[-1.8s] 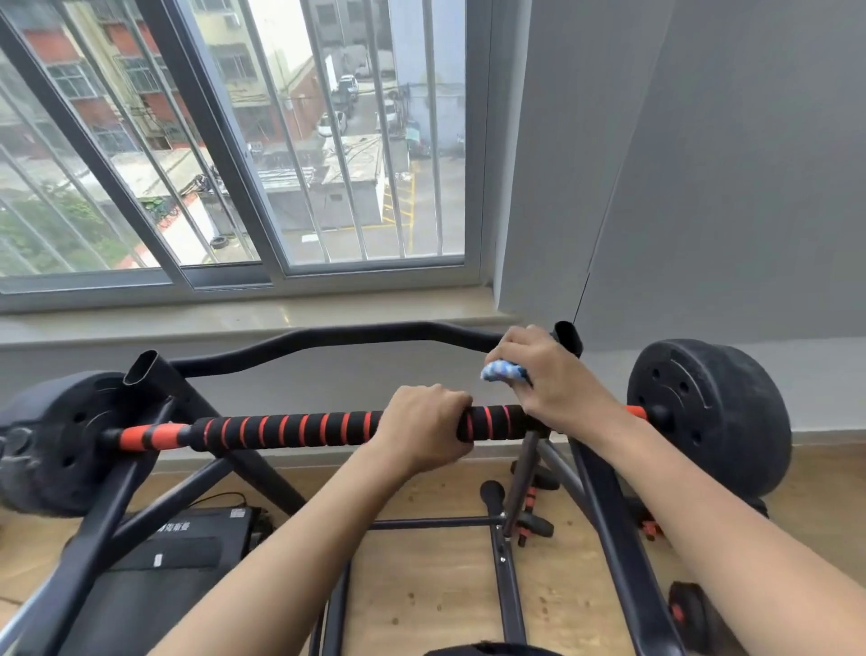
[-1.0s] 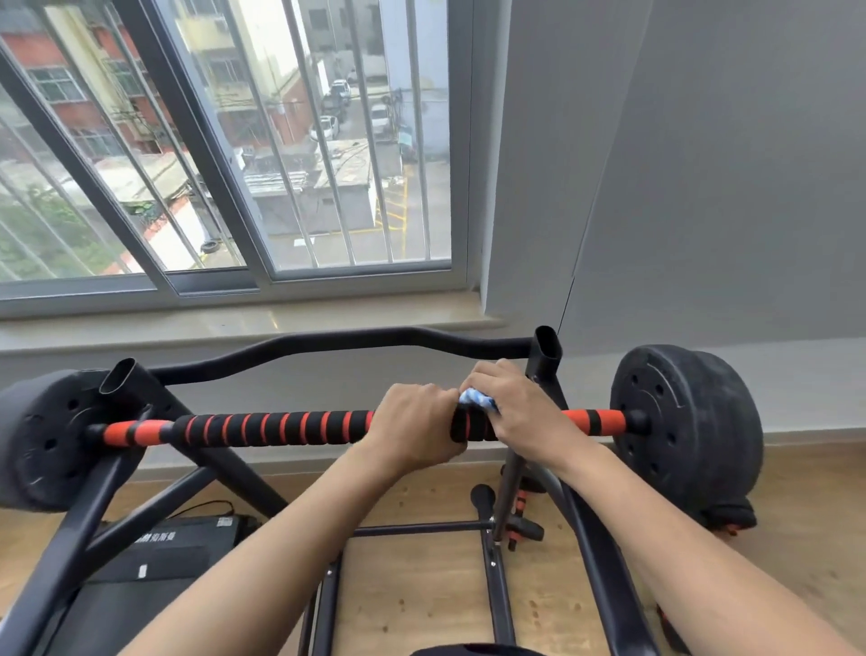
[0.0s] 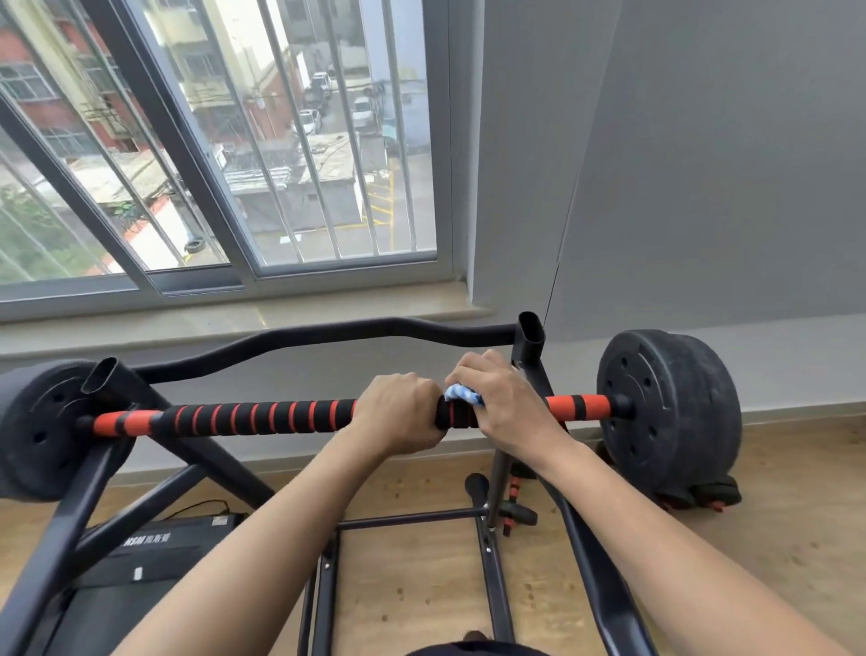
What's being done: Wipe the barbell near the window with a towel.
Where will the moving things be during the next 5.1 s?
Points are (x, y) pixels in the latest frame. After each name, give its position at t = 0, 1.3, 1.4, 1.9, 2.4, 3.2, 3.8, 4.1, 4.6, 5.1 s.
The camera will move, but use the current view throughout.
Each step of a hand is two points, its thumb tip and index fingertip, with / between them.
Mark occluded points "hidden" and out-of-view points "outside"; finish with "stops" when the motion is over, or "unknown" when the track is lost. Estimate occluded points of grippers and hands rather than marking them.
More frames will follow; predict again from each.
blue and white towel: (463, 395) (477, 366) (473, 377) (481, 389) (475, 393) (476, 408) stops
black and red barbell: (349, 415) (346, 415) (347, 416) (345, 418) (341, 422) (333, 441) (335, 449) (333, 449) (334, 453) (336, 458)
left hand: (443, 410)/(428, 410) (441, 427)/(431, 412) (440, 414)/(434, 406) (453, 414)/(440, 410) (453, 432)/(438, 426) (452, 452)/(439, 426) (447, 445)/(441, 433) (445, 452)/(437, 442) (452, 463)/(438, 443) (429, 448)/(435, 448)
right hand: (462, 395)/(449, 392) (473, 371)/(462, 375) (473, 383)/(459, 388) (477, 393)/(464, 399) (465, 408)/(469, 404) (465, 427)/(481, 418) (463, 420)/(478, 417) (463, 419)/(479, 417) (464, 421)/(481, 418) (469, 424)/(487, 421)

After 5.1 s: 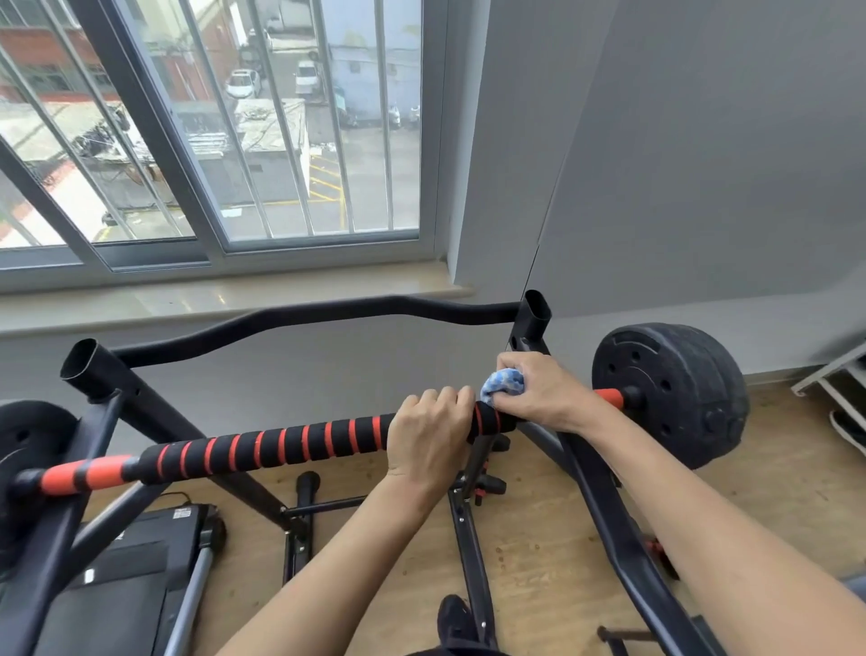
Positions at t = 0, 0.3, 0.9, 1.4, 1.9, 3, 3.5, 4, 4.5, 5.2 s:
blue and white towel: (502, 384) (502, 381) (506, 383) (506, 383) (498, 381) (536, 402) (523, 403) (561, 472) (539, 427) (537, 444)
black and red barbell: (355, 436) (353, 434) (354, 440) (354, 443) (355, 446) (366, 446) (376, 441) (378, 441) (373, 442) (370, 442)
left hand: (445, 421)/(454, 420) (456, 444)/(439, 433) (478, 442)/(464, 429) (472, 434)/(456, 415) (439, 444)/(448, 438) (516, 427)/(481, 410) (512, 427)/(487, 414) (517, 433)/(481, 423) (532, 414)/(482, 426) (525, 404)/(482, 417)
right hand: (490, 396)/(511, 393) (488, 395)/(508, 391) (492, 395)/(509, 391) (492, 396)/(513, 391) (487, 393)/(505, 389) (535, 412)/(520, 409) (528, 403)/(521, 413) (599, 452)/(565, 446) (566, 416)/(534, 399) (549, 436)/(526, 421)

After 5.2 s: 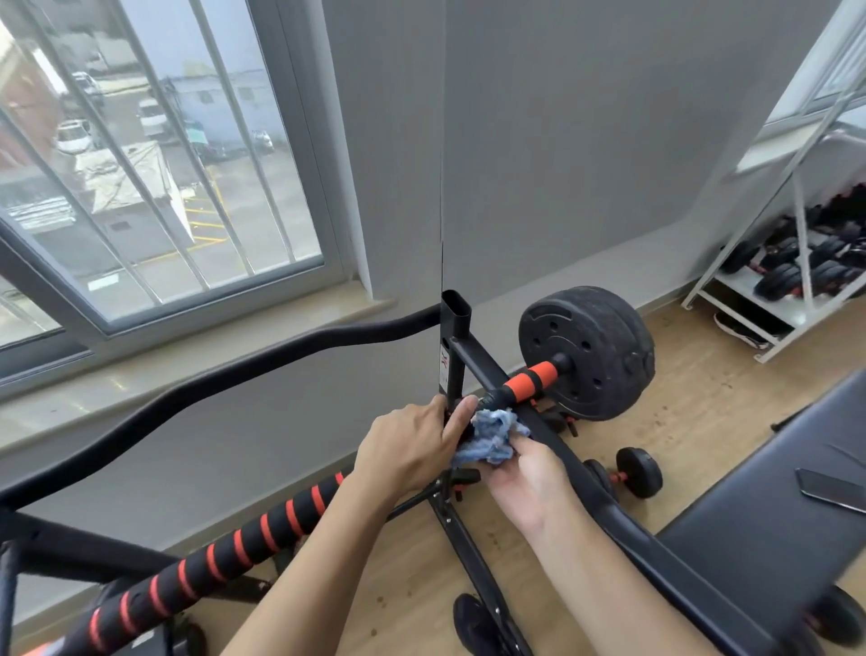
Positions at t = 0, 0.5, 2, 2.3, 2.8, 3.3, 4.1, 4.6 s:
blue and white towel: (492, 436) (625, 321) (546, 376) (516, 391) (506, 369) (517, 346) (507, 353) (663, 428)
black and red barbell: (332, 494) (328, 497) (394, 475) (389, 477) (356, 465) (342, 453) (333, 451) (354, 437)
left hand: (470, 403)/(435, 427) (471, 401)/(455, 416) (481, 408)/(471, 426) (478, 449)/(475, 430) (480, 400)/(458, 411) (469, 393)/(444, 395) (470, 389)/(455, 344) (599, 427)/(607, 358)
right hand: (501, 424)/(476, 418) (649, 321)/(629, 304) (562, 397)/(536, 359) (534, 419)/(494, 383) (527, 389)/(494, 359) (536, 358)/(506, 334) (515, 391)/(490, 346) (656, 444)/(680, 382)

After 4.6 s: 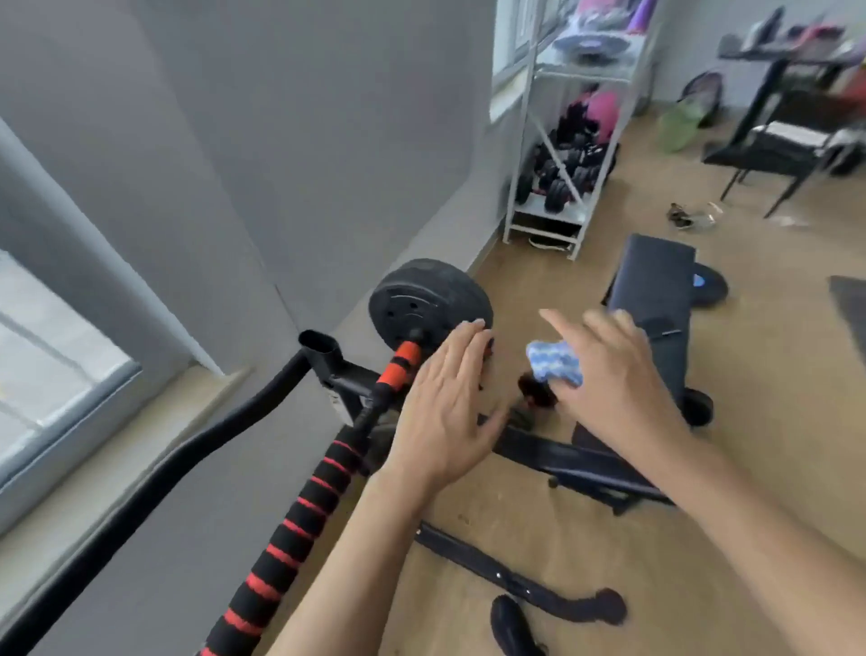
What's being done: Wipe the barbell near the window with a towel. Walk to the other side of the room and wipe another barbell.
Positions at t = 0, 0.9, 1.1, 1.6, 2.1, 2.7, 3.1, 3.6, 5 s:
blue and white towel: (555, 361) outside outside outside hidden hidden hidden hidden hidden
left hand: (509, 390)/(486, 326) outside outside outside outside outside unknown

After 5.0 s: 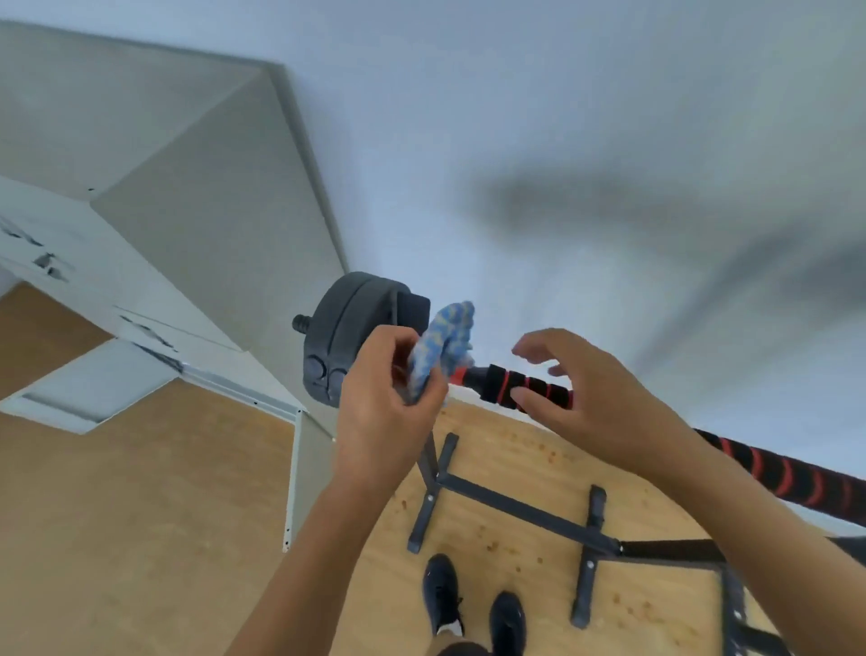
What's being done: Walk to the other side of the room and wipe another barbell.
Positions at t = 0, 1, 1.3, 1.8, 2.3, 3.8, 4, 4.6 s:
blue and white towel: (440, 348) (412, 359) (456, 367) (444, 359) (433, 354) (437, 364) (409, 362) (495, 368)
black and red barbell: (663, 438) (663, 450) (658, 445) (670, 448) (663, 445) (663, 452) (670, 455) (671, 455)
left hand: (439, 365)/(428, 353) (397, 414)/(418, 357) (449, 427)/(471, 374) (453, 443)/(475, 370) (433, 397)/(449, 357) (434, 399)/(451, 366) (399, 389)/(406, 362) (484, 376)/(506, 366)
right hand: (510, 390)/(511, 351) (574, 450)/(588, 410) (572, 446)/(575, 428) (572, 433)/(591, 408) (573, 445)/(577, 413) (594, 437)/(594, 416) (593, 444)/(590, 390) (605, 443)/(603, 409)

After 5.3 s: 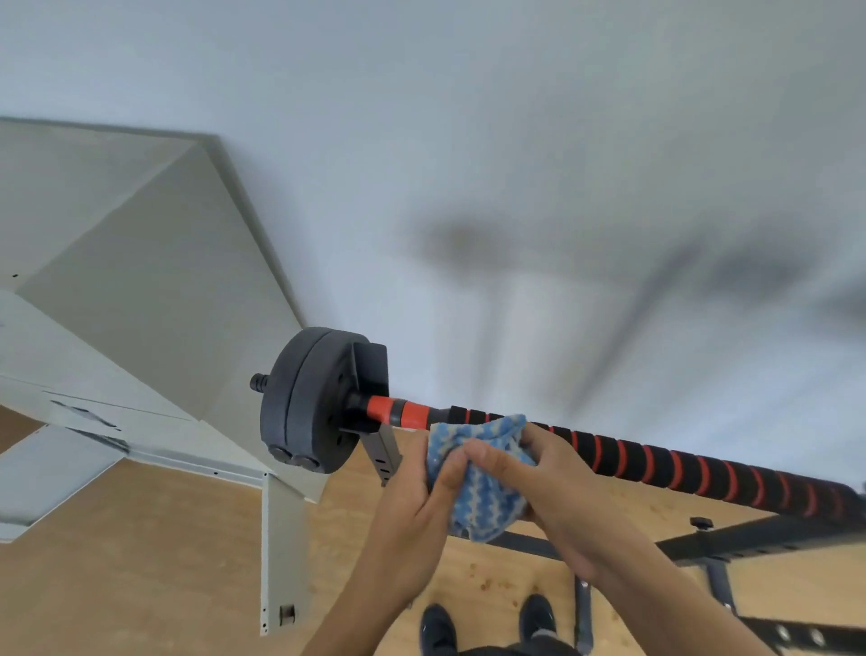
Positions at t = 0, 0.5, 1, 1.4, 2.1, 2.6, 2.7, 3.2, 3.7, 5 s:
blue and white towel: (479, 473) (530, 385) (489, 411) (488, 406) (488, 403) (486, 400) (484, 402) (482, 398) (483, 403) (502, 388)
left hand: (465, 446)/(470, 442) (428, 449)/(442, 417) (450, 411)/(448, 410) (452, 426)/(445, 421) (449, 435)/(441, 424) (452, 415)/(446, 416) (447, 425)/(444, 420) (448, 417)/(444, 419) (454, 430)/(449, 418) (463, 421)/(456, 418)
right hand: (466, 447)/(470, 436) (519, 374)/(544, 356) (482, 406)/(473, 404) (499, 413)/(471, 400) (510, 407)/(479, 410) (506, 405)/(474, 404) (506, 405)/(471, 402) (507, 403)/(466, 403) (505, 403)/(469, 405) (513, 390)/(501, 404)

